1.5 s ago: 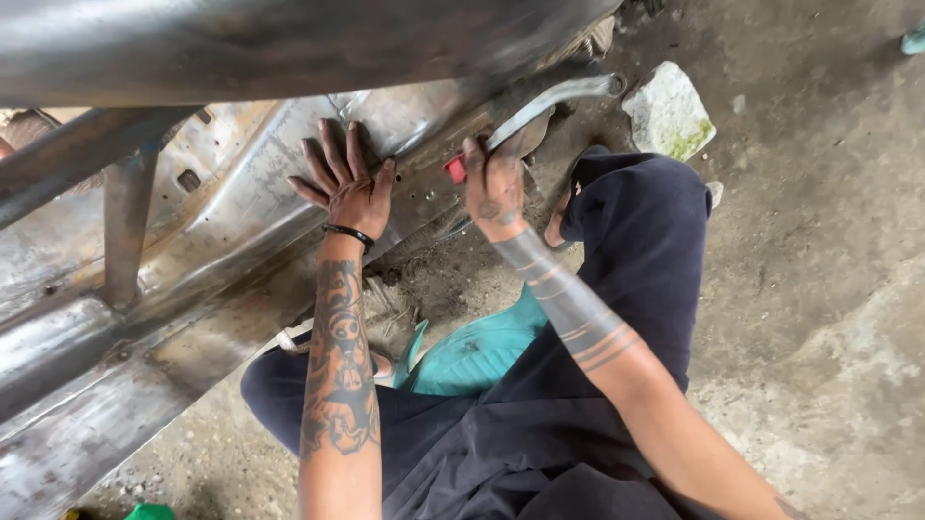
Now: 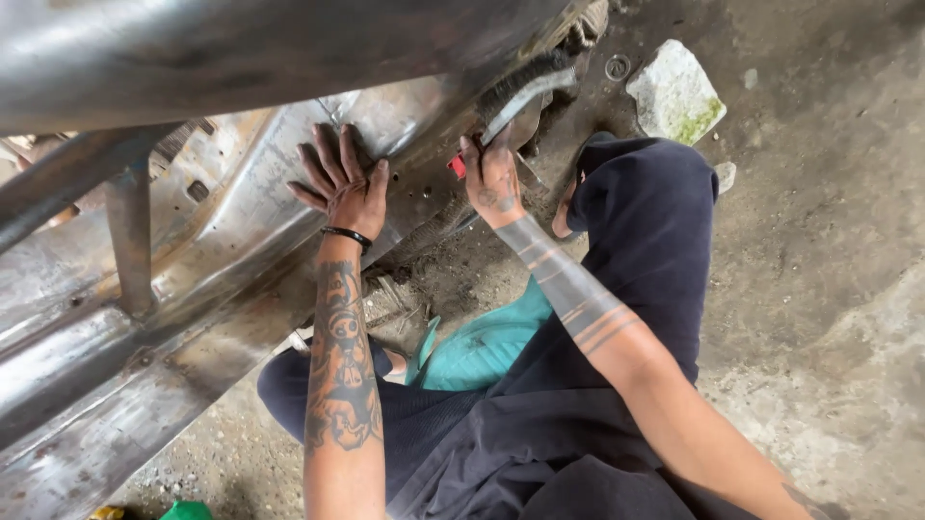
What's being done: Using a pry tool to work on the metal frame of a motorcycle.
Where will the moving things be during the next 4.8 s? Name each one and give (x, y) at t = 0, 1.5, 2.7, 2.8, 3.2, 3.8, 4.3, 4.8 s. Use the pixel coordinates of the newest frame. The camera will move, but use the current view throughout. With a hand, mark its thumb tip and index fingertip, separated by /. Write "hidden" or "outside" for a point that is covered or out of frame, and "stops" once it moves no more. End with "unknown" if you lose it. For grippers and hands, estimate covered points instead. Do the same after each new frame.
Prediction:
wire brush with red handle: (510, 108) (530, 99) (527, 95) (527, 94) (529, 101) (513, 105) (507, 108) (529, 92)
right hand: (464, 137)/(471, 136) (463, 135)/(470, 135) (482, 122)/(493, 129) (483, 121)/(494, 128) (478, 126)/(491, 126) (462, 134)/(474, 135) (458, 139)/(472, 142) (480, 124)/(483, 128)

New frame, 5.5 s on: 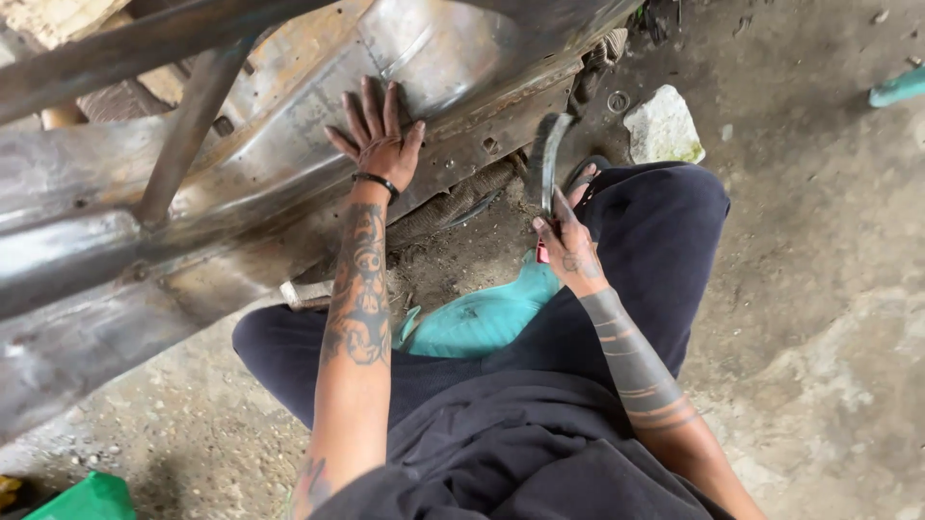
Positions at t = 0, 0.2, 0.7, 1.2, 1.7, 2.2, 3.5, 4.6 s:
wire brush with red handle: (546, 181) (529, 210) (549, 191) (515, 214) (525, 195) (521, 198) (501, 134) (562, 95)
left hand: (423, 124)/(392, 85) (422, 165)/(399, 121) (391, 296)/(365, 264) (370, 302)/(339, 275) (365, 268)/(351, 243) (400, 254)/(380, 228) (388, 196)/(334, 192) (382, 200)/(331, 197)
right hand: (537, 219)/(549, 178) (546, 216)/(538, 226) (559, 199)/(556, 218) (532, 217)/(529, 239) (534, 205)/(532, 233) (534, 204)/(533, 227) (476, 149)/(495, 134) (512, 120)/(553, 109)

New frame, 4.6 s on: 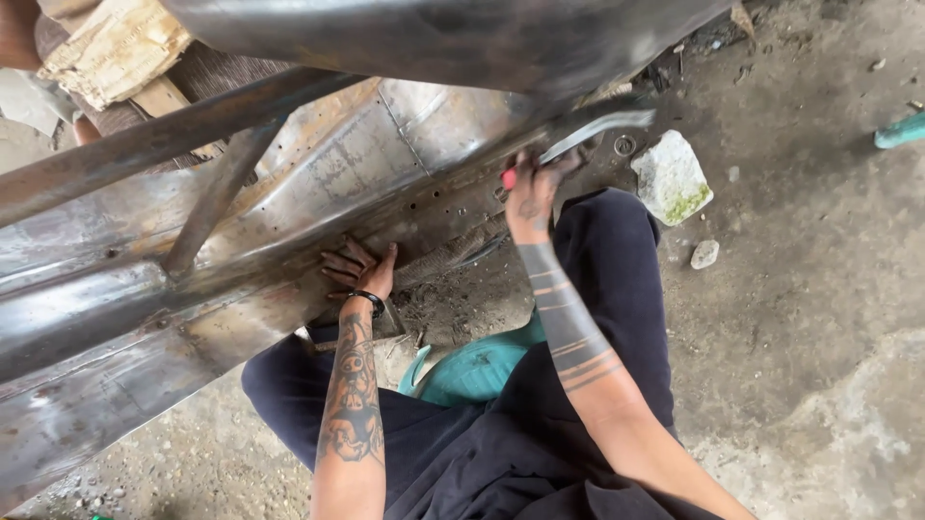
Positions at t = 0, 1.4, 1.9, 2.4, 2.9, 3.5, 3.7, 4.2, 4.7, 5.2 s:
wire brush with red handle: (568, 140) (532, 160) (560, 138) (557, 147) (536, 158) (529, 159) (511, 174) (472, 200) (497, 143) outside
left hand: (392, 240)/(343, 236) (390, 238)/(345, 236) (391, 237)/(344, 235) (390, 239)/(344, 238) (390, 240)/(344, 237) (390, 238)/(343, 236) (390, 239)/(346, 239) (386, 236)/(349, 235) (392, 247)/(347, 242) (695, 147)/(727, 65)
right hand: (520, 164)/(559, 153) (494, 186)/(533, 160) (526, 164)/(534, 161) (511, 165)/(531, 158) (499, 176)/(515, 181) (484, 193)/(505, 182) (481, 206)/(493, 196) (505, 187)/(502, 172) (511, 198)/(513, 162) (819, 328)/(830, 318)

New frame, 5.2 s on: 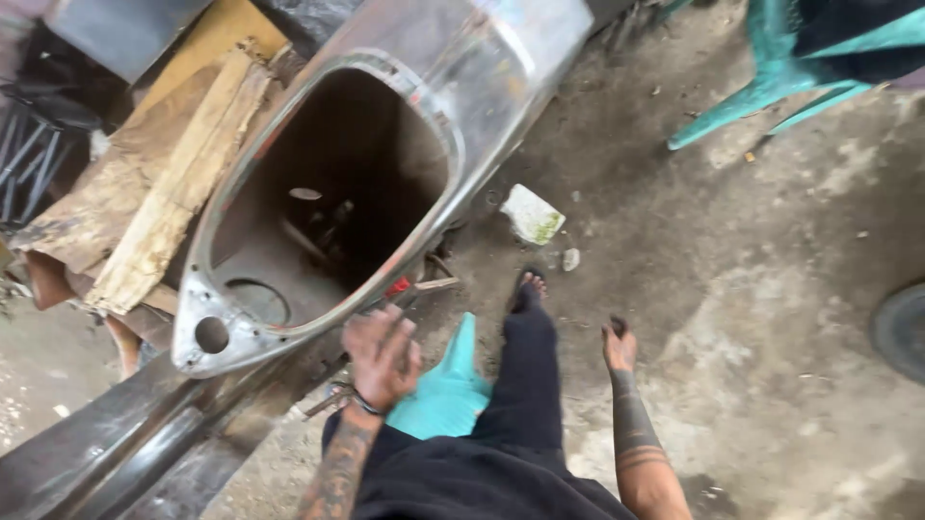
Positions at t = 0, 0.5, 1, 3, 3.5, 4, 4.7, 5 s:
left hand: (412, 345)/(408, 322) (387, 239)/(379, 262) (370, 231)/(377, 256) (756, 199)/(772, 224) (747, 189)/(742, 215) (571, 141)/(531, 159) outside outside
right hand: (601, 326)/(609, 316) (688, 359)/(686, 351) (776, 262)/(773, 250) unknown

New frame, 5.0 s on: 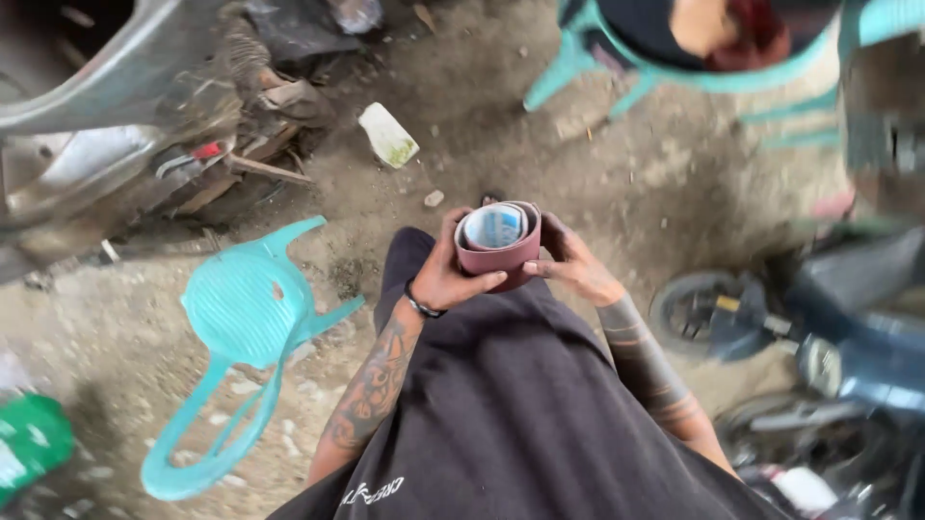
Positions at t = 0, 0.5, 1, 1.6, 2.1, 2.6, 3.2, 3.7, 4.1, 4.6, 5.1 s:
roll of maroon sandpaper: (499, 244) (629, 419) outside outside hidden hidden hidden hidden hidden hidden hidden
teal plastic chair with broken backrest: (246, 306) (246, 306) (246, 306) (246, 306) (246, 306) (246, 306) (304, 357) (281, 368) (237, 381) (315, 324) (293, 302)
left hand: (499, 282)/(472, 217) (442, 381)/(418, 351) (419, 464)/(404, 444) outside outside outside/(292, 517) (331, 482)/(322, 475) (329, 490)/outside (205, 393)/(175, 400) (254, 290)/(248, 287) (267, 301)/(273, 295)
right hand: (519, 271)/(515, 212) (640, 425)/(628, 432) outside outside (576, 484)/(575, 471) (539, 369)/(540, 362) (466, 216)/(472, 207) (378, 171)/(384, 169) (335, 194)/(348, 182) (311, 321)/(312, 299) (284, 288)/(295, 283)

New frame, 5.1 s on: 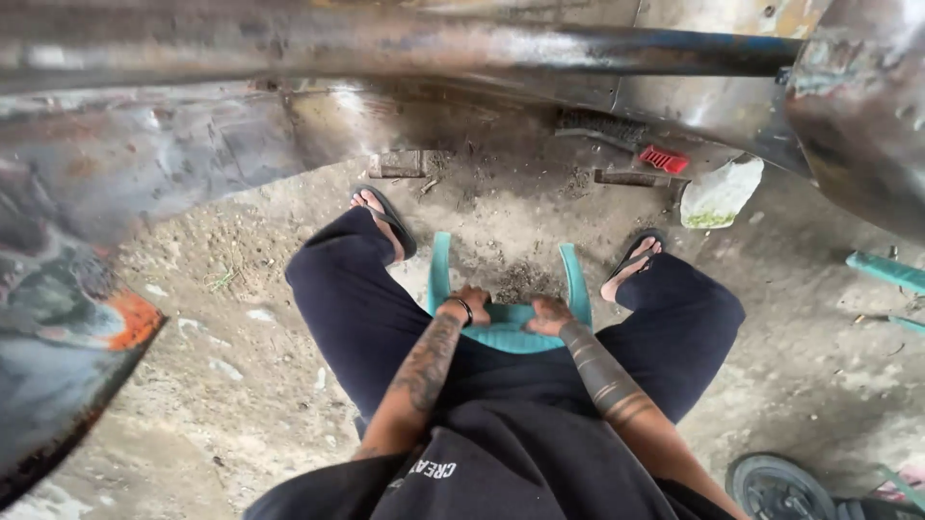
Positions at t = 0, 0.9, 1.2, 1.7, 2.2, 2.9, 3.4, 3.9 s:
wire brush with red handle: (624, 143) (624, 143) (601, 148) (524, 151) (666, 146) (532, 119) (424, 112) (445, 115)
teal plastic chair with broken backrest: (509, 329) (517, 241) stops
left hand: (488, 318)/(486, 302) (495, 200)/(493, 186) (457, 181)/(436, 157) (396, 148)/(373, 146) (379, 147)/(357, 139) (334, 168)/(282, 155) (238, 134)/(228, 116) (239, 142)/(236, 123)
right hand: (523, 321)/(530, 313) (640, 185)/(664, 168) (621, 183)/(630, 172) (542, 185)/(543, 172) (679, 177)/(688, 165) (536, 132)/(560, 123) (446, 124)/(472, 121) (466, 122)/(485, 112)

